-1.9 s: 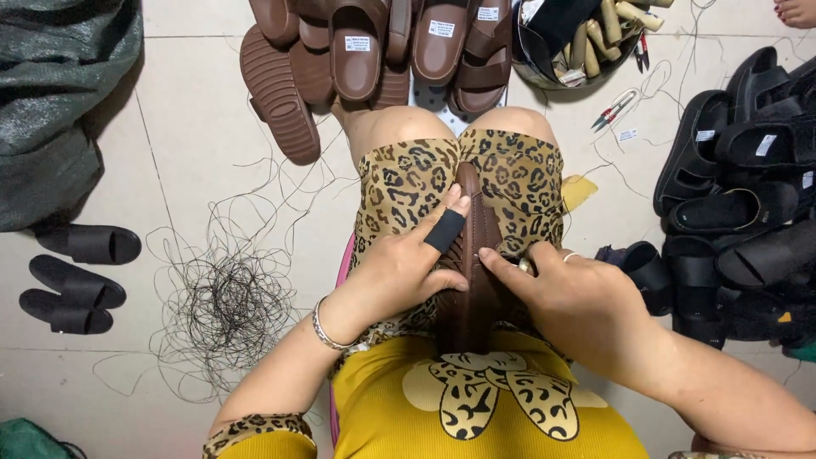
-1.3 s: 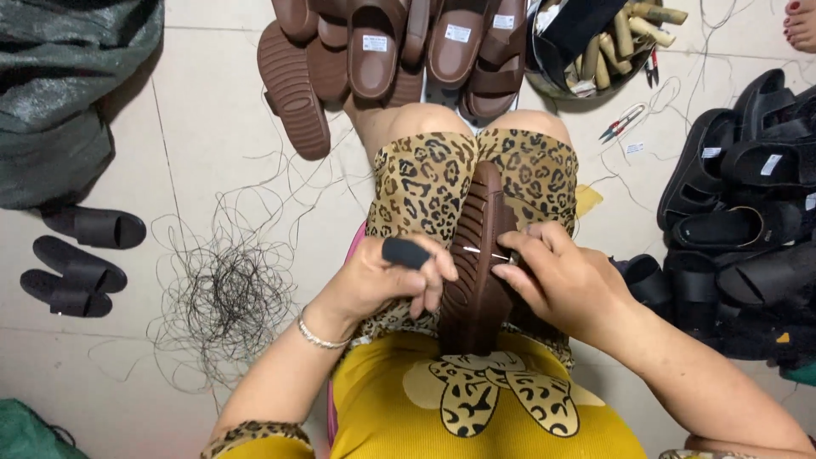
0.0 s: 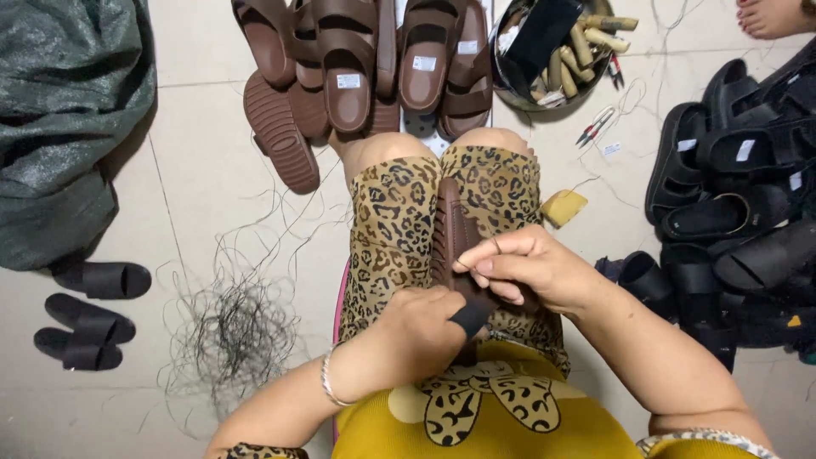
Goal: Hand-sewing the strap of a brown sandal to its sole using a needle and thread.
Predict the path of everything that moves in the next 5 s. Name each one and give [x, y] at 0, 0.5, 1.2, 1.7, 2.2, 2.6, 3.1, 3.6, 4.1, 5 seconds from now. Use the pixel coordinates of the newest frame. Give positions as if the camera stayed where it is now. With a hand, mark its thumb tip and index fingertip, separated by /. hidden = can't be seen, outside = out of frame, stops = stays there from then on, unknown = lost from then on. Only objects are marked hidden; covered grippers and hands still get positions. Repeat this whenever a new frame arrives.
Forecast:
brown sandal: [458, 264] [458, 264] [458, 264] [458, 264] [460, 269] [458, 269] [458, 274] [458, 278] [457, 279] [452, 284]
sewing awl needle: [488, 270] [481, 277] [515, 241] [542, 213] [482, 255] [481, 253] [467, 252] [468, 256] [467, 259] [541, 275]
left hand: [464, 322]/[448, 331] [473, 335]/[465, 341] [417, 252]/[440, 250] [330, 102]/[356, 116] [447, 285]/[440, 200] [453, 282]/[450, 200] [427, 278]/[432, 265] [414, 301]/[376, 308] [390, 298]/[402, 297] [379, 247]/[375, 228]
right hand: [479, 269]/[456, 269] [470, 292]/[448, 285] [520, 273]/[510, 252] [532, 215]/[533, 268] [504, 268]/[476, 245] [520, 263]/[478, 253] [479, 266]/[469, 238] [474, 268]/[470, 244] [471, 269]/[468, 245] [553, 287]/[529, 271]

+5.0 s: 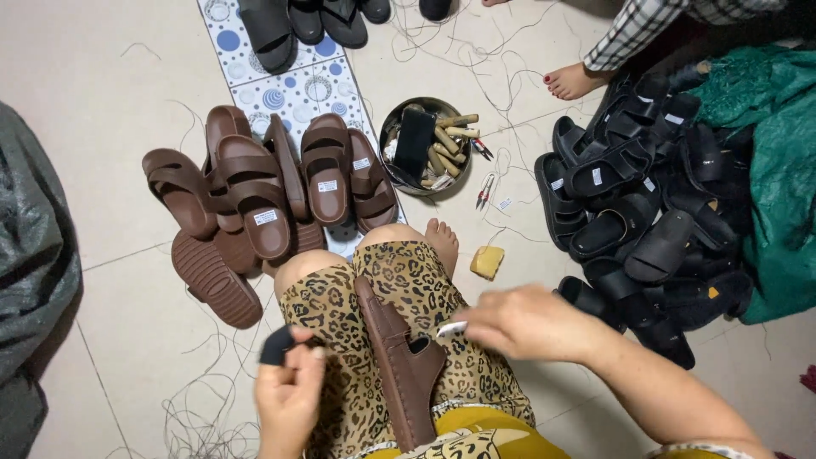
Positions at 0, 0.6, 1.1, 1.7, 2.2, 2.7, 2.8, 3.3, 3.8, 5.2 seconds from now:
sewing awl needle: [459, 326] [435, 314] hidden hidden hidden hidden [410, 324] [412, 317] [396, 324] hidden
left hand: [315, 351]/[307, 336] [408, 350]/[387, 370] [364, 405]/[365, 415] [348, 364]/[369, 367] [262, 243]/[289, 239] [334, 338]/[316, 292] [378, 361]/[352, 291] [395, 355]/[361, 292] [345, 370]/[357, 356] [356, 358]/[335, 373]
right hand: [469, 333]/[451, 326] [405, 324]/[405, 334] [387, 358]/[369, 356] [454, 299]/[440, 277] [428, 294]/[435, 326] [444, 327]/[414, 300] [433, 337]/[402, 318] [433, 330]/[400, 319] [401, 330]/[385, 310] [504, 204]/[502, 203]

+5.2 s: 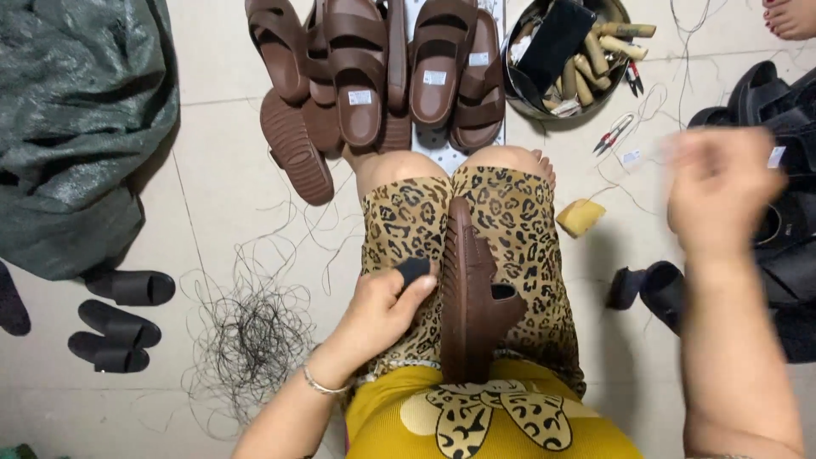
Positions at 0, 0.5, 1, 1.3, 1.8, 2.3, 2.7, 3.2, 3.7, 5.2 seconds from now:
sewing awl needle: hidden [517, 282] [647, 191] [501, 259] [496, 253] [487, 256] [557, 248] [582, 240] hidden [489, 248]
left hand: [431, 283]/[405, 289] [439, 162]/[437, 147] [288, 132]/[288, 133] [459, 282]/[455, 203] [466, 286]/[461, 204] [425, 285]/[423, 279] [441, 249]/[434, 252] [481, 280]/[465, 302] [446, 296]/[450, 308] [453, 287]/[450, 197]
right hand: [666, 162]/[663, 160] [523, 296]/[515, 286] [610, 197]/[616, 173] [516, 277]/[493, 247] [532, 276]/[487, 250] [493, 264]/[483, 239] [575, 264]/[554, 238] [557, 262]/[546, 238] [479, 269]/[469, 266] [517, 274]/[486, 246]

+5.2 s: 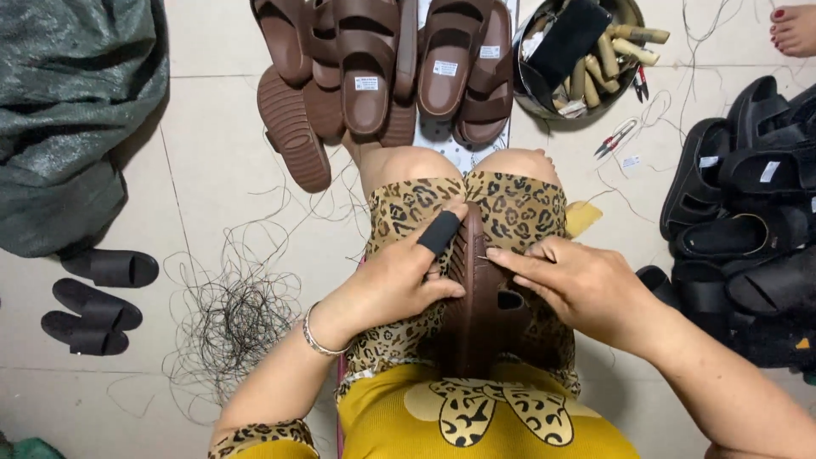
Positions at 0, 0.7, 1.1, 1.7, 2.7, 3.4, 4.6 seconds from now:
sewing awl needle: [497, 258] [486, 260] [493, 260] [503, 256] [495, 259] [579, 250] hidden
left hand: [462, 296]/[464, 205] [472, 291]/[460, 225] [455, 263]/[467, 254] [464, 268]/[465, 230] [477, 268]/[475, 276] [476, 280]/[471, 300] [463, 298]/[469, 310]
right hand: [524, 285]/[496, 255] [494, 266]/[483, 245] [504, 270]/[494, 245] [527, 270]/[505, 252] [513, 268]/[500, 247] [545, 262]/[539, 256] [478, 280]/[466, 271]

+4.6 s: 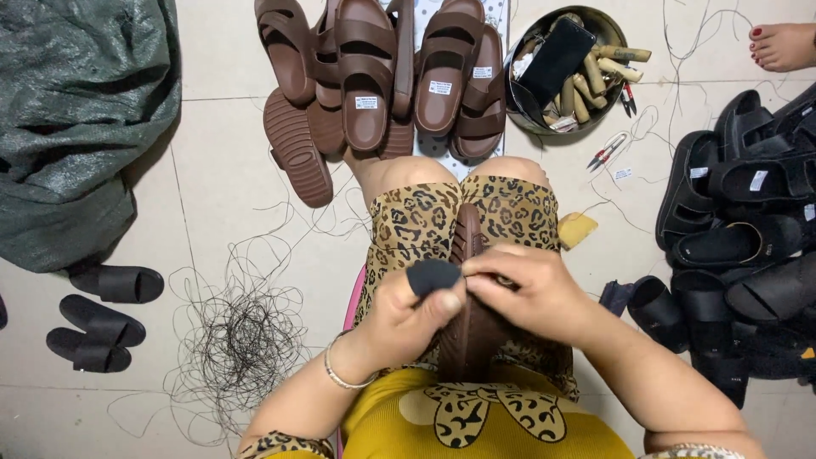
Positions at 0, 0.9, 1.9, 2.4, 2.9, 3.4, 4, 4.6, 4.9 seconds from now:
sewing awl needle: hidden hidden [491, 242] [487, 242] [483, 242] [555, 251] [563, 251] [544, 264] hidden
left hand: [455, 287]/[461, 300] [414, 85]/[441, 95] [475, 274]/[457, 198] [483, 280]/[464, 187] [459, 261]/[453, 273] [438, 234]/[435, 203] [423, 237]/[421, 204] [434, 243]/[435, 216] [433, 243]/[435, 219]
right hand: [473, 278]/[461, 270] [536, 252]/[518, 286] [527, 258]/[494, 240] [479, 251]/[479, 237] [492, 252]/[483, 232] [535, 264]/[527, 271] [528, 290]/[517, 249] [508, 278]/[506, 285] [538, 270]/[521, 258]

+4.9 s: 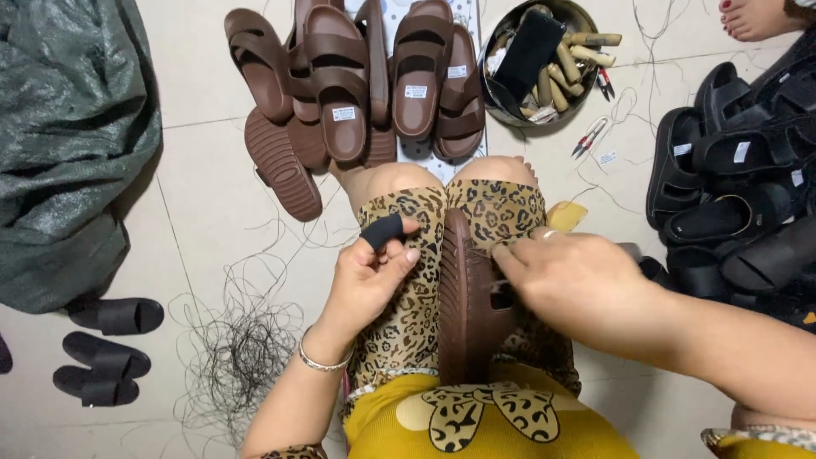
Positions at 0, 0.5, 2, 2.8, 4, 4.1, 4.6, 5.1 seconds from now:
brown sandal: [468, 300] [468, 300] [468, 300] [459, 288] [455, 288] [452, 290] [451, 290] [461, 289]
sewing awl needle: hidden hidden hidden [478, 247] [477, 232] [481, 237] [474, 226] [478, 223]
left hand: [417, 253]/[417, 230] [353, 246]/[366, 226] [454, 293]/[433, 326] [457, 284]/[455, 205] [463, 281]/[458, 213] [466, 283]/[459, 211] stops
right hand: [524, 271]/[506, 261] [639, 162]/[644, 154] [544, 201]/[538, 232] [519, 263]/[476, 244] [519, 248]/[491, 248] [544, 238]/[512, 253] [528, 229]/[485, 241] [487, 230]/[480, 216]

